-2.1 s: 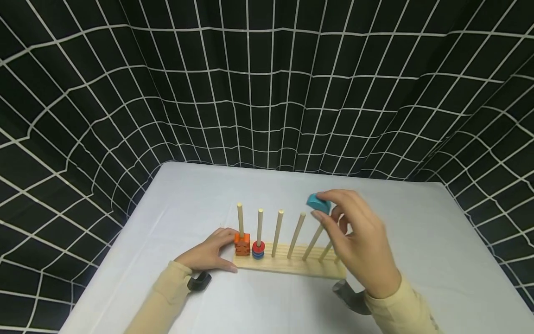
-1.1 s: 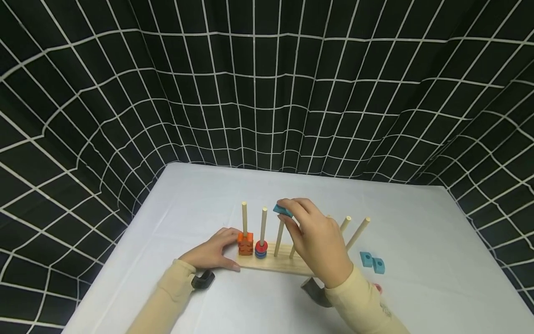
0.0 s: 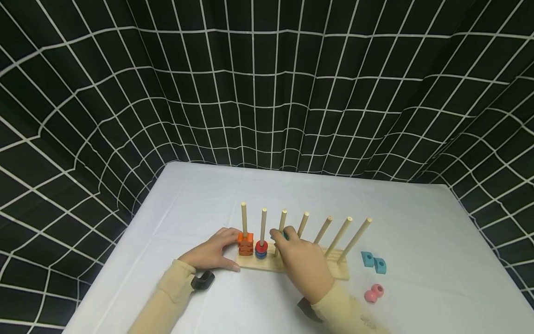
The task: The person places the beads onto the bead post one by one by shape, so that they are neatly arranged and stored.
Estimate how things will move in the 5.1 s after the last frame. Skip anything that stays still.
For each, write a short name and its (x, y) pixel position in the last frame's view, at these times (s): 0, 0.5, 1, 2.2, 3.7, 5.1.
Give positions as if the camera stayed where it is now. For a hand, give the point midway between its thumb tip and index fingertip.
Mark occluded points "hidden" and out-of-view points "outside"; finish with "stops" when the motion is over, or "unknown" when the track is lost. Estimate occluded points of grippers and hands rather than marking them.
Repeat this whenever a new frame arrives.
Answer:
teal wooden block bead: (283, 235) hidden hidden (277, 255) stops
teal wooden block bead: (380, 265) (380, 265) (380, 265) (380, 265) (390, 255) (285, 211)
right hand: (281, 239) (280, 254) (280, 255) (397, 255) (397, 261) (288, 212)

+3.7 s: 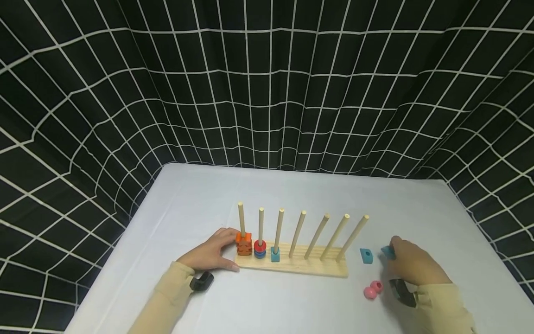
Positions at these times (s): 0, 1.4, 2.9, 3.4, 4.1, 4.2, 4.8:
teal wooden block bead: (388, 251) (281, 210) (273, 250) stops
right hand: (395, 257) (285, 211) (278, 258) (286, 257) (302, 272) (317, 275) (374, 245)

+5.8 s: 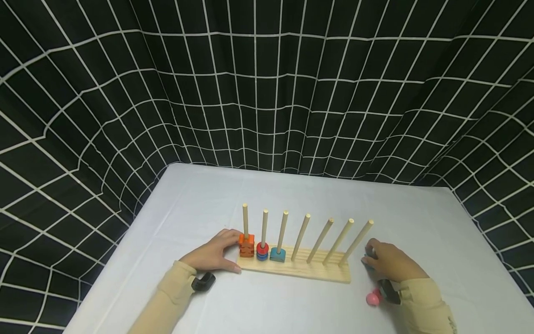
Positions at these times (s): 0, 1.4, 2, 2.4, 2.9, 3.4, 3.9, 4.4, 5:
teal wooden block bead: (371, 255) (289, 211) (280, 218) (279, 236) (277, 249) stops
right hand: (370, 256) (295, 215) (292, 222) (291, 238) (286, 251) (291, 257) (361, 287) (371, 302) (372, 296)

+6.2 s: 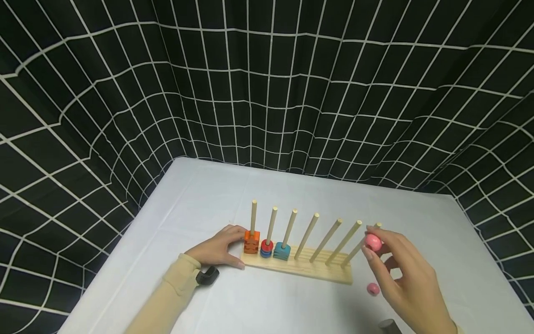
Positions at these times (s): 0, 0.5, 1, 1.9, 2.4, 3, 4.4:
pink round bead: (373, 242) (334, 214) (318, 215) (318, 212) (315, 214) (306, 235) (296, 256)
right hand: (369, 244) (337, 214) (320, 209) (320, 211) (317, 212) (312, 230) (327, 264)

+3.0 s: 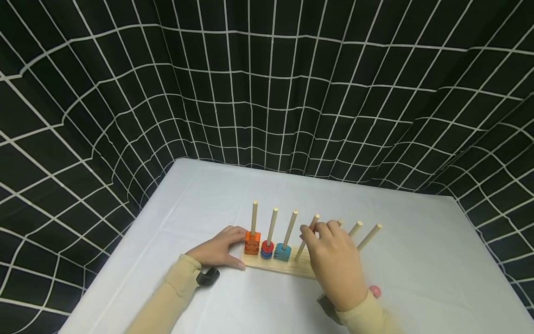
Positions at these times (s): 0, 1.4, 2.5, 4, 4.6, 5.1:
pink round bead: (306, 236) (297, 257) stops
pink round bead: (375, 291) hidden (375, 290) (323, 211) (314, 219) (302, 244)
right hand: (312, 231) (328, 265) (377, 290) (325, 213) (313, 219) (305, 242)

